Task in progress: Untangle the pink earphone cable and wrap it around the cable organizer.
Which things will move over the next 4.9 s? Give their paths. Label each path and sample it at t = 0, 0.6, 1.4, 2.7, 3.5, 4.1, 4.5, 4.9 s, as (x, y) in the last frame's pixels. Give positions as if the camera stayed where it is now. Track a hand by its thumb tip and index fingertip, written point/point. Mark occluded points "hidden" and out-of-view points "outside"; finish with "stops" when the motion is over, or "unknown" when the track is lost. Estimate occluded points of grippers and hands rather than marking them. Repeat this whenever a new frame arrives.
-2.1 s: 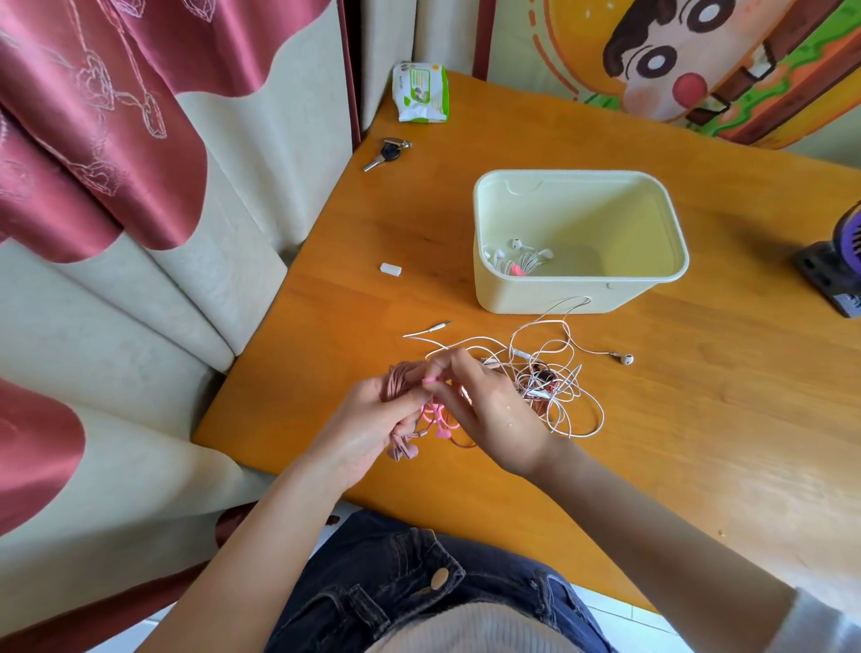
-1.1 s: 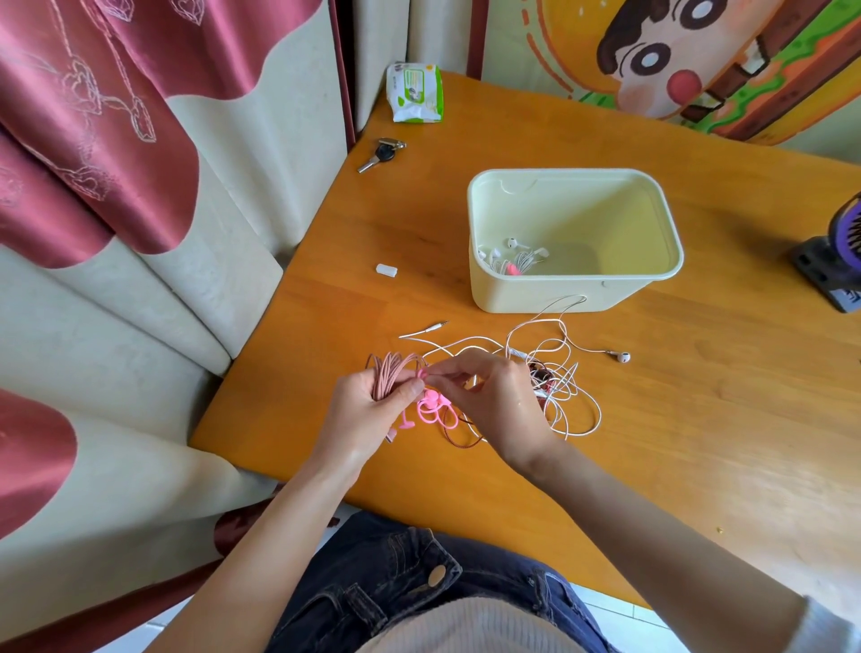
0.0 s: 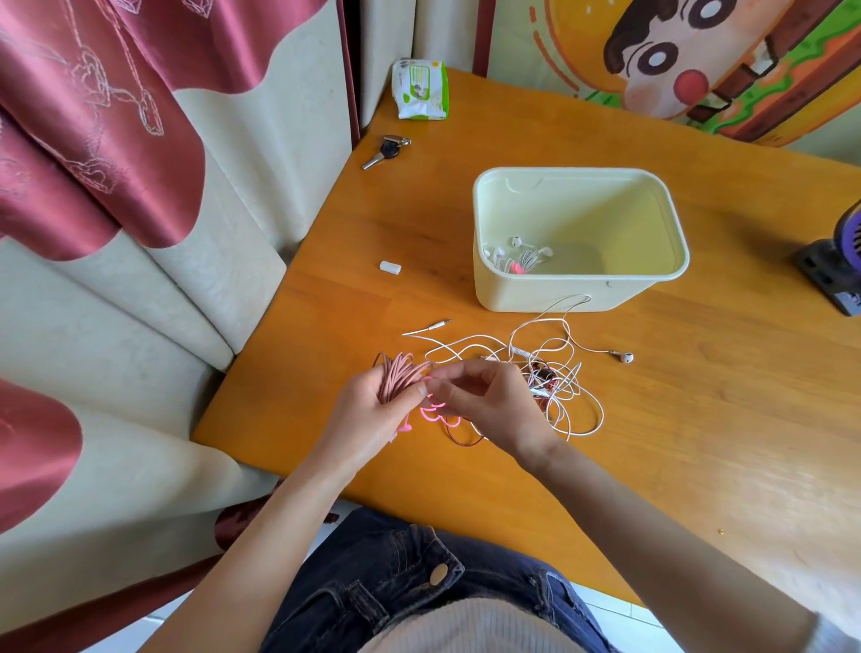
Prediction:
pink earphones: (398, 378) (402, 377) (418, 403) (425, 387) (415, 390) (425, 374) (442, 405) (418, 447)
pink cable organizer: (426, 381) (435, 374) (461, 364) hidden (481, 333) (454, 356) (462, 355) (428, 390)
left hand: (426, 379)/(421, 387) (433, 374)/(434, 384) (447, 411)/(446, 437) (445, 391)/(445, 399) (413, 402)/(410, 421) (437, 370)/(457, 373) (448, 410)/(463, 424) (447, 402)/(446, 420)
right hand: (428, 385)/(426, 380) (431, 382)/(425, 373) (438, 371)/(428, 356) (432, 349)/(440, 377) (467, 336)/(450, 324) (439, 365)/(431, 358) (441, 364)/(440, 355) (430, 393)/(413, 397)

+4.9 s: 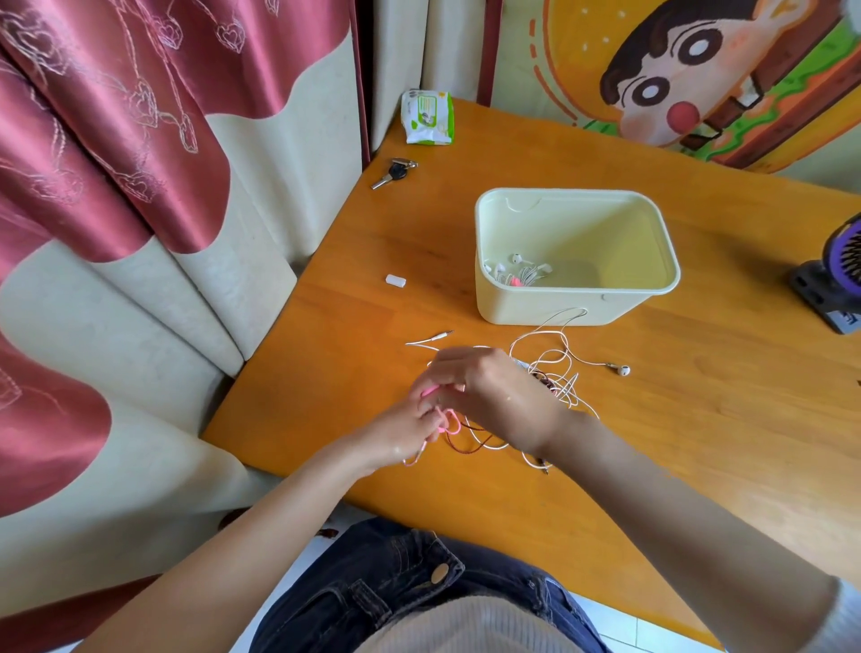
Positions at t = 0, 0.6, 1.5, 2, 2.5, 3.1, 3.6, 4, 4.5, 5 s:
pink earphones: (418, 450) (439, 338) (473, 372) (419, 341) (410, 344) (409, 347) (408, 350) (416, 356) (419, 361) (416, 376)
pink cable organizer: (429, 392) (442, 357) (461, 368) (437, 350) (434, 350) (429, 350) (423, 355) (429, 367) (433, 367) (431, 387)
left hand: (447, 406)/(446, 424) (438, 352)/(440, 376) (457, 382)/(453, 389) (423, 346)/(446, 354) (426, 346)/(448, 350) (433, 347)/(440, 356) (422, 355)/(421, 364) (430, 363)/(436, 373) (432, 364)/(444, 382) (429, 379)/(443, 386)
right hand: (431, 394)/(415, 398) (458, 353)/(460, 358) (458, 332)/(459, 326) (446, 343)/(436, 348) (448, 342)/(430, 336) (438, 343)/(427, 339) (430, 357)/(422, 355) (439, 349)/(422, 359) (442, 353)/(433, 364) (430, 371)/(419, 377)

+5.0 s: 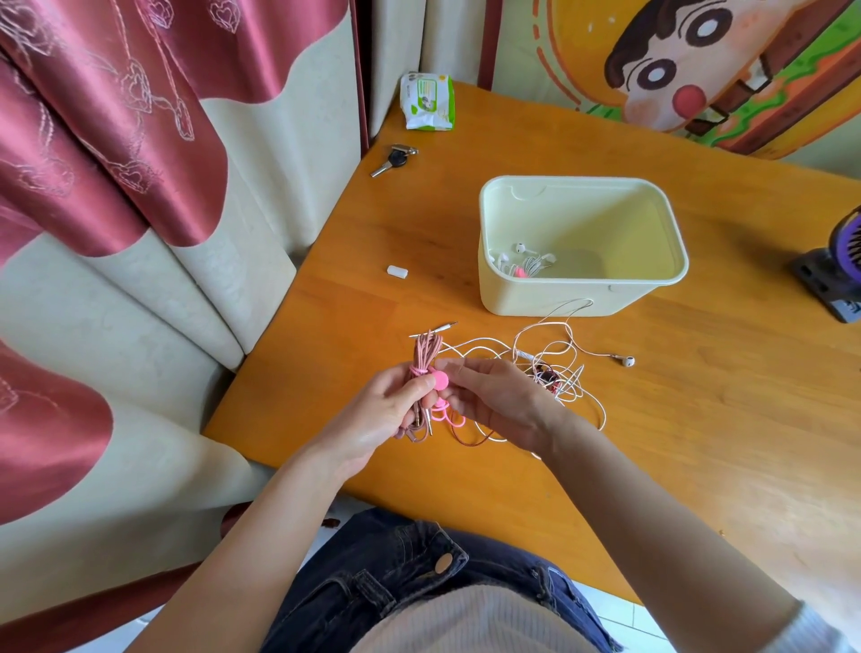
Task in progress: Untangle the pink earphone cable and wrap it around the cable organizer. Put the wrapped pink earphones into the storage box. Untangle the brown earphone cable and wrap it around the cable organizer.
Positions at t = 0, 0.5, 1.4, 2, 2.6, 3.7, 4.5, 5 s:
pink earphones: (422, 370) (409, 358) (424, 376) (436, 386) (503, 318) hidden (548, 265) (548, 265)
pink cable organizer: (439, 381) (424, 363) (435, 381) (437, 385) hidden (530, 273) stops
brown earphones: (542, 376) (542, 376) (542, 376) (542, 376) (542, 376) (542, 376) (499, 400) (496, 346)
white earphones: (554, 380) (554, 380) (554, 380) (554, 380) (554, 380) (554, 380) (554, 380) (500, 382)
left hand: (436, 373)/(450, 380) (426, 356)/(437, 367) (438, 371)/(446, 359) (454, 394)/(447, 378) (489, 328)/(512, 289) (481, 276)/(486, 262) (402, 424)/(428, 403) (453, 322)/(449, 346)
right hand: (436, 365)/(426, 371) (434, 360)/(423, 366) (439, 377)/(440, 382) (444, 387)/(444, 378) (515, 322)/(510, 318) (543, 237)/(535, 231) (498, 389)/(494, 404) (504, 326)/(504, 348)

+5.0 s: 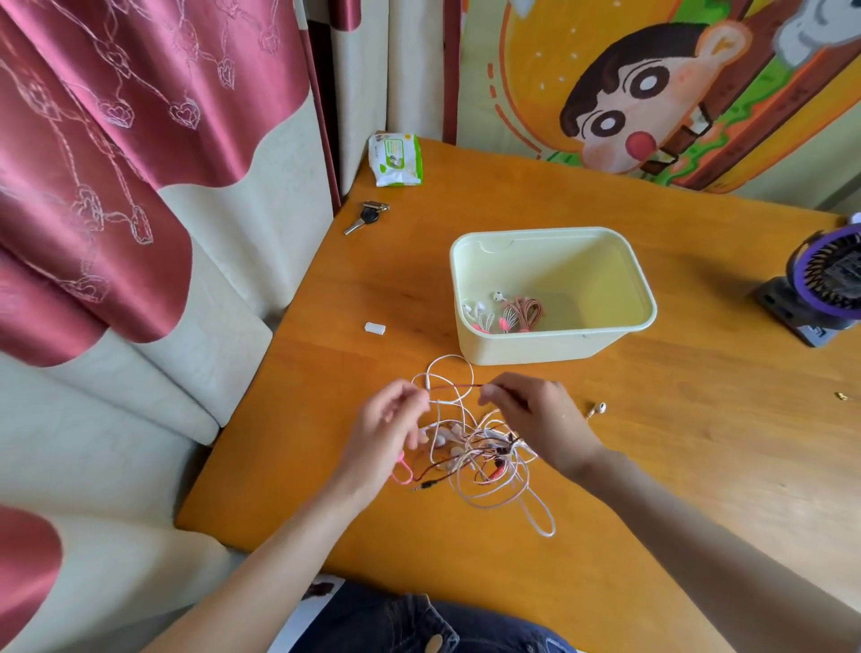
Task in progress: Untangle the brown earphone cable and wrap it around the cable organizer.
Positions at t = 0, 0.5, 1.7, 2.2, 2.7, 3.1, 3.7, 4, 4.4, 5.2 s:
brown earphones: (471, 424) (479, 406) (468, 423) (492, 432) (563, 529) (564, 511) (573, 508) (568, 496) (539, 499) (530, 512)
white earphones: (482, 451) (511, 465) (525, 483) (535, 481) (575, 538) (584, 534) (550, 511) (558, 508) (546, 528) (542, 543)
left hand: (429, 392)/(427, 417) (384, 359)/(389, 371) (405, 384)/(413, 421) (356, 377)/(393, 395) (557, 511)/(558, 506) (544, 519)/(567, 557) (465, 453)/(475, 504) (455, 459)/(465, 501) (519, 468)/(517, 461) (514, 467)/(519, 487)
right hand: (482, 387)/(484, 409) (523, 402)/(530, 442) (499, 416)/(515, 452) (530, 445)/(529, 463) (539, 520)/(530, 513) (562, 531)/(561, 489) (592, 484)/(591, 490) (588, 477)/(591, 487) (552, 483)/(556, 499) (539, 497)/(536, 507)

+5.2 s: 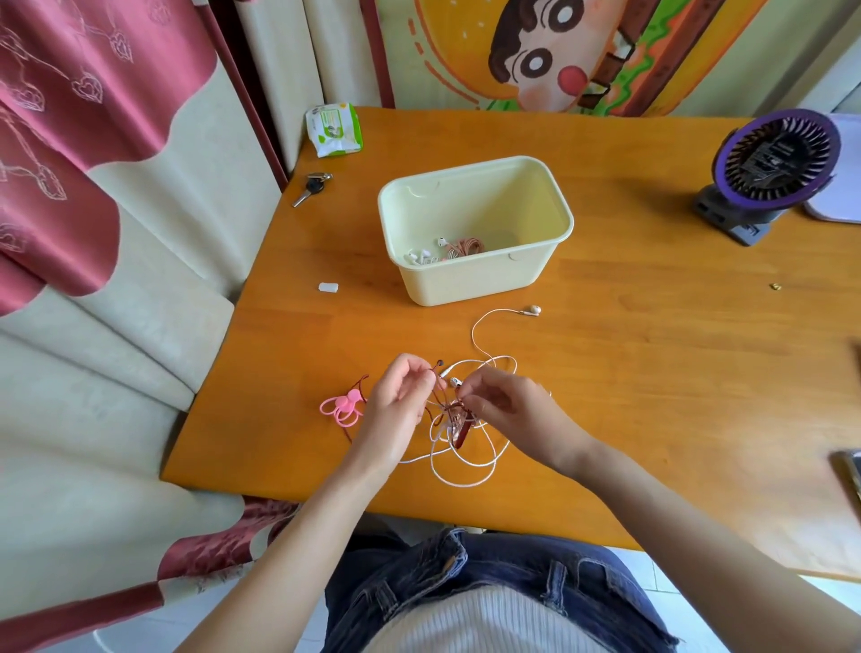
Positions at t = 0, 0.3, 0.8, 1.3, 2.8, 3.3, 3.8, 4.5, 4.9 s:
brown earphones: (457, 409) (471, 408) (467, 407) (454, 389) (449, 393) (449, 365) (466, 355) (435, 355) (411, 327)
white earphones: (460, 427) (461, 424) (468, 428) (467, 432) (459, 451) stops
cluster of pink cable organizers: (344, 405) (344, 405) (344, 405) (344, 405) hidden (376, 400) (441, 402) (440, 433) (440, 433)
left hand: (434, 369)/(438, 384) (402, 376)/(411, 368) (439, 387)/(434, 370) (466, 397)/(459, 399) (378, 344)/(379, 362) (364, 328)/(364, 356) (348, 344)/(360, 339) (434, 332)/(436, 367) (300, 268)/(326, 308)
right hand: (464, 395)/(459, 402) (481, 384)/(478, 392) (474, 384)/(469, 385) (470, 388)/(471, 376) (505, 368)/(494, 392) (504, 338)/(512, 364) (554, 302)/(591, 336) (431, 323)/(447, 345) (530, 353)/(535, 384)

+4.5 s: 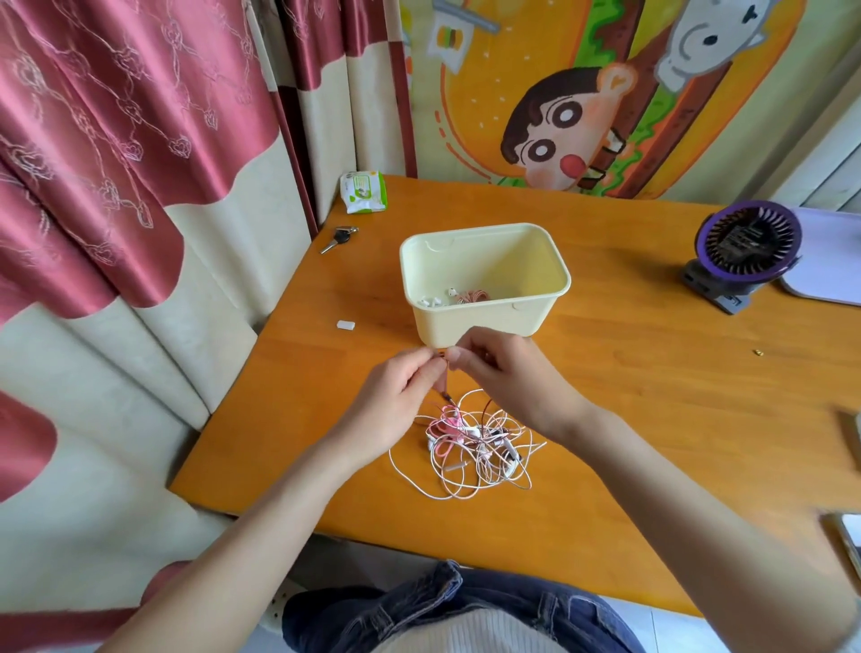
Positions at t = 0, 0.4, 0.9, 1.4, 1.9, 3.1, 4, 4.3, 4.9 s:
brown earphones: (445, 377) (425, 354) (402, 373) (411, 361) (472, 357) (431, 397) (505, 319) (502, 411) (498, 472)
white earphones: (471, 450) (471, 450) (471, 450) (471, 450) (471, 450) (471, 450) (441, 459) (456, 414) (447, 451)
cluster of pink cable organizers: (448, 427) (448, 427) (448, 427) (448, 427) (448, 427) (448, 427) (443, 436) (419, 427) hidden
left hand: (445, 357)/(445, 387) (341, 292)/(360, 326) (387, 307)/(403, 340) (366, 321)/(395, 318) (492, 385)/(506, 397) (441, 392)/(437, 395) (426, 405)/(438, 435) (445, 346)/(464, 371) (444, 402)/(459, 426)
right hand: (444, 348)/(456, 370) (529, 392)/(533, 420) (405, 412)/(403, 391) (486, 428)/(473, 426) (443, 270)/(444, 270) (463, 358)/(458, 341) (579, 242)/(552, 277) (518, 376)/(512, 360) (442, 399)/(450, 432)

